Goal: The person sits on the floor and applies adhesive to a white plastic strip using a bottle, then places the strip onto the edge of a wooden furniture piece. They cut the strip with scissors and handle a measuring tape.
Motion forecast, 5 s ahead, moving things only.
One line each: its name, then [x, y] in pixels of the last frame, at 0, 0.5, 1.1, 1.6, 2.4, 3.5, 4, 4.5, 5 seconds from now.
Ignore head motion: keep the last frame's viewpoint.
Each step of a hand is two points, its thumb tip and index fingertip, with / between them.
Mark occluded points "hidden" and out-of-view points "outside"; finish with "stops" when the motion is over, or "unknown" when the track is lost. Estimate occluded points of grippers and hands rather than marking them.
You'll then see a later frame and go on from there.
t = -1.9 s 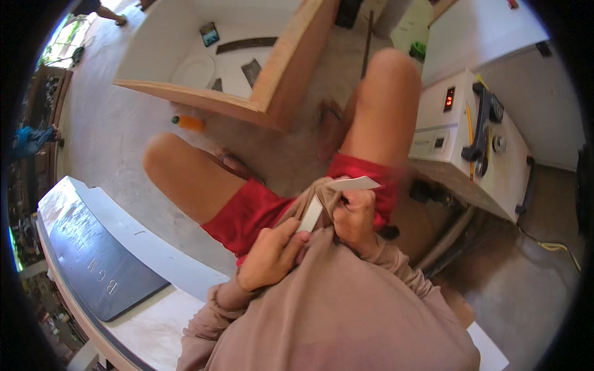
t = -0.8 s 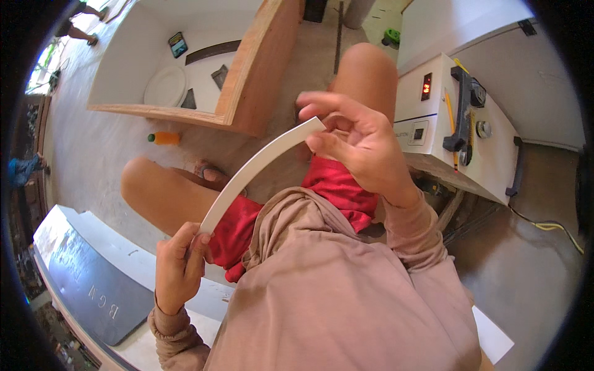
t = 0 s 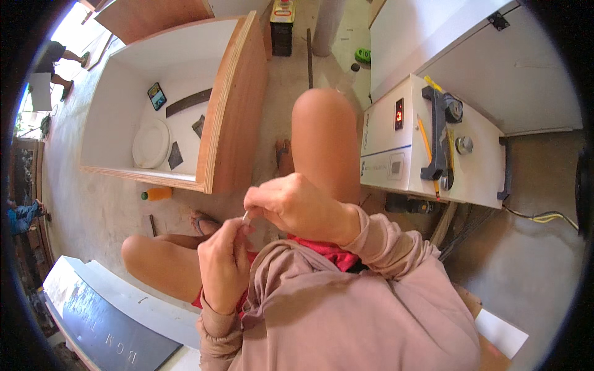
white plastic edge strip: [246, 217] [234, 200] [205, 176] [97, 256] hidden [200, 218] [227, 216] [228, 211] [232, 213]
bottle of amber adhesive with green cap: [158, 194] [158, 194] [158, 194] [158, 194] [127, 204] [373, 161] [301, 143] [290, 145] [275, 148]
left hand: [242, 226]/[246, 223] [230, 222]/[232, 196] [200, 186]/[201, 185] [83, 235]/[87, 237] [125, 206]/[119, 208] [205, 193]/[209, 167] [226, 195]/[226, 160] [231, 205]/[236, 163] [235, 210]/[241, 168]
right hand: [255, 211]/[255, 207] [248, 198]/[243, 193] [343, 88]/[331, 95] [338, 115]/[335, 120] [301, 105]/[312, 133] [421, 195]/[368, 102] [267, 171]/[276, 106] [247, 174]/[231, 118] [227, 187]/[218, 128]

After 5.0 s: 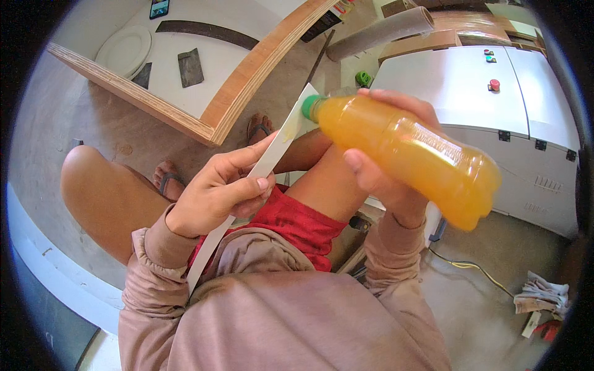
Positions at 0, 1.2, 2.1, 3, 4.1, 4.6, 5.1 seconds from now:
white plastic edge strip: [253, 181] [253, 181] [251, 179] [246, 177] [237, 179] [218, 184] [225, 184]
bottle of amber adhesive with green cap: [404, 153] [400, 168] [420, 152] [408, 118] [382, 120] [368, 127] [357, 144]
left hand: [268, 180]/[284, 133] [262, 188]/[285, 135] [258, 184]/[277, 134] [253, 179]/[273, 132] [243, 182]/[269, 132] [227, 151]/[232, 157] [232, 177]/[237, 160]
right hand: [337, 160]/[367, 97] [339, 153]/[364, 91] [366, 137]/[397, 89] [359, 108]/[380, 81] [323, 110]/[354, 73] [323, 130]/[338, 106] [319, 156]/[336, 114]

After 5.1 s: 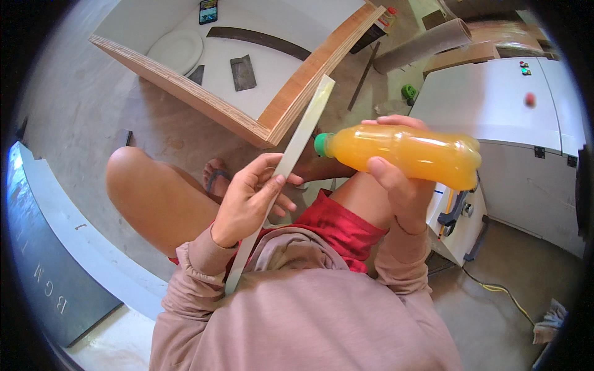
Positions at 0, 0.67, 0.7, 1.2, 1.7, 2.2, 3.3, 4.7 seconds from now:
white plastic edge strip: [277, 183] [281, 185] [282, 183] [282, 176] [272, 179] [270, 180] [269, 178] [268, 169]
bottle of amber adhesive with green cap: [401, 154] [386, 165] [383, 164] [373, 170] [359, 115] [339, 139] [383, 97] [356, 65]
left hand: [283, 176]/[289, 162] [287, 192]/[295, 152] [288, 193]/[296, 153] [287, 191]/[296, 150] [274, 182]/[283, 156] [272, 186]/[280, 157] [269, 183]/[278, 159] [266, 184]/[274, 162]
right hand: [366, 161]/[383, 124] [338, 169]/[358, 123] [336, 172]/[357, 124] [324, 166]/[337, 129] [313, 130]/[319, 95] [301, 143]/[298, 109] [342, 109]/[348, 87] [316, 81]/[335, 62]

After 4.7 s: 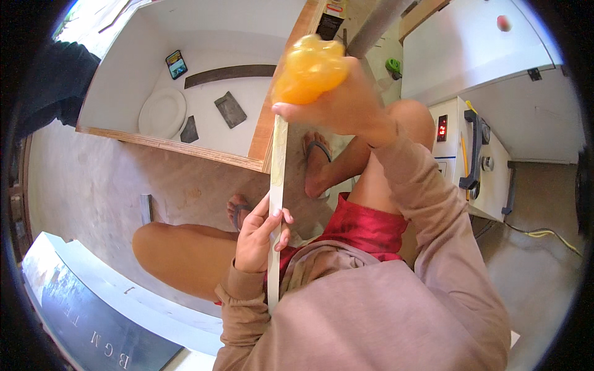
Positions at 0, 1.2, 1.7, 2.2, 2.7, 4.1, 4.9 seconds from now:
white plastic edge strip: [277, 195] [283, 201] [283, 201] [281, 189] [274, 188] [270, 187] [267, 182]
bottle of amber adhesive with green cap: [308, 72] [351, 165] [333, 203] [333, 182] [333, 223] [336, 183] [386, 130]
left hand: [278, 209]/[280, 186] [285, 240]/[287, 229] [283, 236]/[286, 219] [281, 238]/[284, 222] [277, 239]/[280, 220] [273, 236]/[273, 219] [268, 230]/[270, 218]
right hand: [277, 105]/[288, 79] [320, 182]/[322, 141] [304, 214]/[297, 174] [303, 206]/[296, 174] [296, 230]/[293, 203] [297, 183]/[297, 150] [348, 129]/[368, 99]

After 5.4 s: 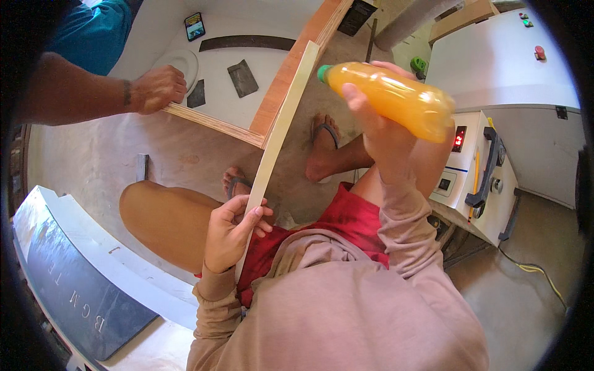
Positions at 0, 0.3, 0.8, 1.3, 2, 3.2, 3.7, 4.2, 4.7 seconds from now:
white plastic edge strip: [269, 158] [278, 136] [279, 140] [275, 142] [271, 129] [276, 143] [280, 152] stops
bottle of amber adhesive with green cap: [390, 97] [386, 135] [344, 150] [335, 168] [338, 143] [334, 108] [338, 142] [343, 176] [322, 171]
left hand: [259, 206]/[265, 200] [269, 174]/[272, 180] [265, 208]/[270, 198] [263, 203]/[268, 188] [256, 203]/[262, 187] [266, 200]/[275, 186] [275, 198]/[286, 182] stops
right hand: [343, 86]/[371, 67] [343, 138]/[365, 105] [299, 158]/[313, 124] [290, 174]/[297, 146] [287, 155]/[302, 126] [292, 135]/[297, 115] [293, 169]/[292, 128] [299, 188]/[304, 153] [279, 179]/[284, 138]

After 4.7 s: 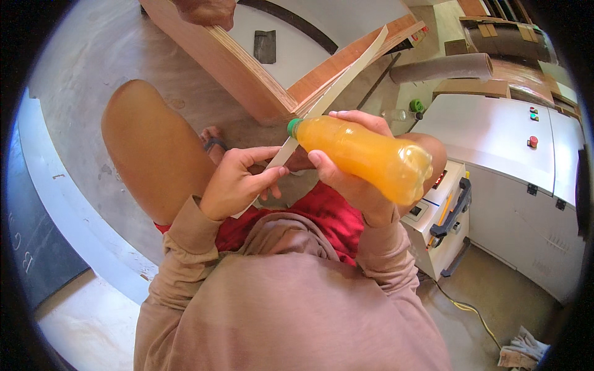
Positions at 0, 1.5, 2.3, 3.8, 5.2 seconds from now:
white plastic edge strip: [303, 125] [294, 125] [289, 131] [294, 124] [297, 117]
bottle of amber adhesive with green cap: [362, 155] [379, 115] [359, 133] [366, 139] [385, 137]
left hand: [283, 170]/[291, 154] [242, 207]/[248, 191] [248, 199]/[251, 190] [250, 193]/[254, 182] [250, 187]/[249, 174]
right hand: [313, 147]/[340, 112] [317, 122]/[343, 106] [308, 139]/[330, 112] [301, 141]/[327, 111] [334, 131]/[356, 108]

